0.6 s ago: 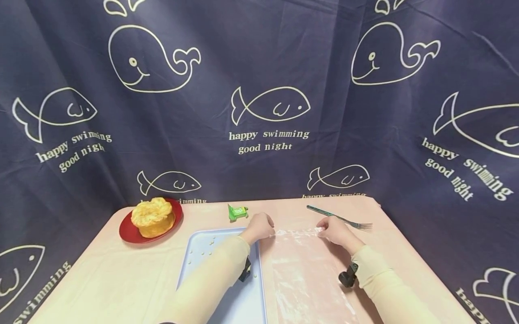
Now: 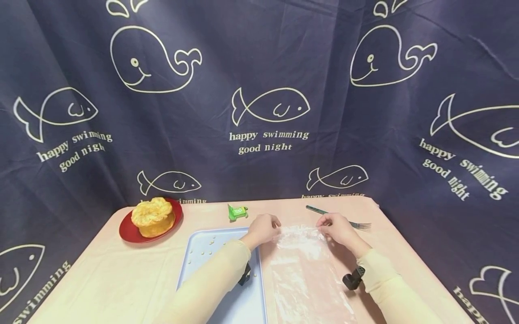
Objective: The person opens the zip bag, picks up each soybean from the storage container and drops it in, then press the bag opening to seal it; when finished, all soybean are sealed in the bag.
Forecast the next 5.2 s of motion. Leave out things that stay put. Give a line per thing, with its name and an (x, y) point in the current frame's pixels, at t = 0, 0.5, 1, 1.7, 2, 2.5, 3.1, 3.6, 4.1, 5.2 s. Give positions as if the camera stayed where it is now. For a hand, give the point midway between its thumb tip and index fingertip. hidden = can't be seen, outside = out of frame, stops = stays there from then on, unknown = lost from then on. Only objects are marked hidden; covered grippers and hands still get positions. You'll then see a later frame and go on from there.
clear plastic zip bag: (307, 277) (306, 279) (302, 279) (302, 281) (302, 281) (302, 279) (304, 275) (303, 273) (302, 274) (298, 267)
left hand: (284, 230) (285, 232) (284, 235) (298, 237) (294, 236) (295, 241) (297, 257) (296, 256) (293, 249) (246, 251)
right hand: (323, 229) (317, 225) (305, 233) (306, 235) (306, 234) (307, 227) (309, 221) (310, 219) (313, 230) (314, 232)

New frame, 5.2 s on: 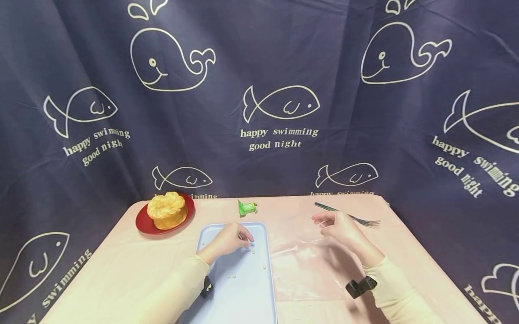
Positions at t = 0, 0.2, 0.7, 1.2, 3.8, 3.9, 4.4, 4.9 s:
small pale soybean: hidden hidden (256, 245) (288, 218) hidden hidden hidden hidden
small pale soybean: hidden hidden hidden hidden (259, 214) (264, 212) (289, 216) hidden
left hand: (255, 245) (258, 250) (260, 244) (292, 218) (264, 215) (269, 212) (294, 216) (291, 215)

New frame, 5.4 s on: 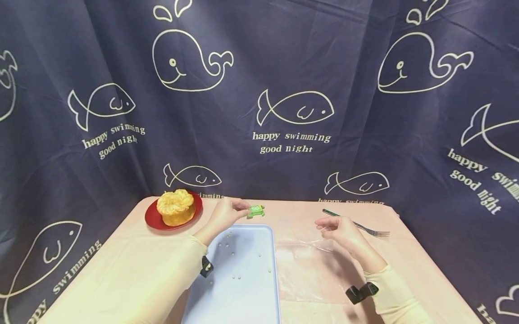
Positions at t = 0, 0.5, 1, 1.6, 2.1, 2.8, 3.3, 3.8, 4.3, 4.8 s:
small pale soybean: hidden hidden (232, 231) (245, 219) (285, 218) hidden hidden hidden hidden hidden
small pale soybean: hidden (230, 236) (230, 236) (230, 236) (230, 236) (230, 236) (230, 236) (230, 236) (231, 235) (235, 224)
left hand: (255, 211) (233, 227) (236, 232) (248, 221) (289, 217) (299, 219) (252, 214) (234, 230) (235, 235) (239, 226)

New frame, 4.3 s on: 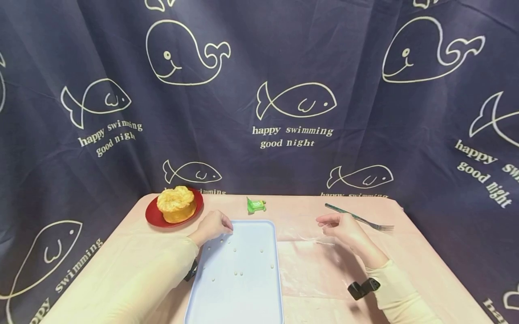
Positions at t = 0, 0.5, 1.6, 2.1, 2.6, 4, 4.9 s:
small pale soybean: (232, 232) (236, 221) (301, 223) hidden hidden hidden hidden
small pale soybean: (229, 233) (229, 233) hidden hidden hidden (229, 231) (291, 217)
left hand: (236, 232) (240, 223) (307, 224) (296, 215) (257, 211) (234, 231) (296, 218)

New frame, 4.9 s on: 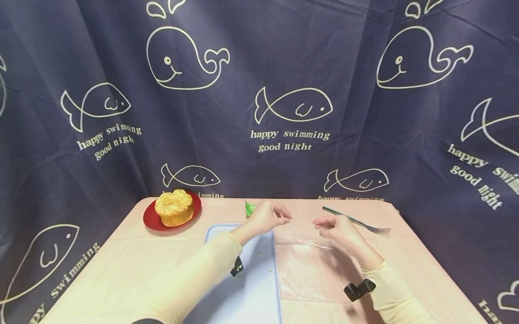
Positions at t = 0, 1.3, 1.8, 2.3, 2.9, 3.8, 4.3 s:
small pale soybean: hidden hidden (211, 241) (212, 241) (246, 226) (299, 224) hidden
left hand: (294, 221) (238, 226) (217, 239) (216, 241) (251, 225) (305, 223) (291, 219)

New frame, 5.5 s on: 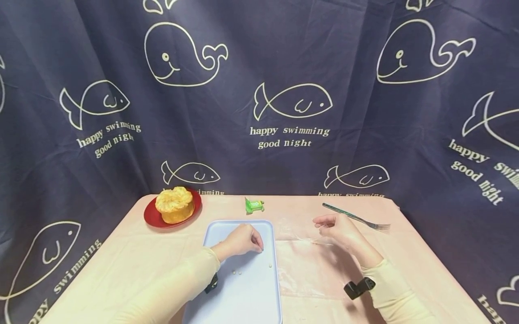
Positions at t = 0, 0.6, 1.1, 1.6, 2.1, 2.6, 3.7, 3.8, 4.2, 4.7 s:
small pale soybean: (260, 250) (273, 231) (298, 223) hidden hidden hidden hidden hidden hidden hidden
small pale soybean: (270, 265) (270, 265) (270, 265) (270, 265) (270, 265) (270, 266) (291, 226) (294, 223) hidden hidden
left hand: (266, 252) (278, 233) (304, 223) (301, 222) (278, 236) (275, 267) (297, 226) (299, 223) (300, 221) (270, 215)

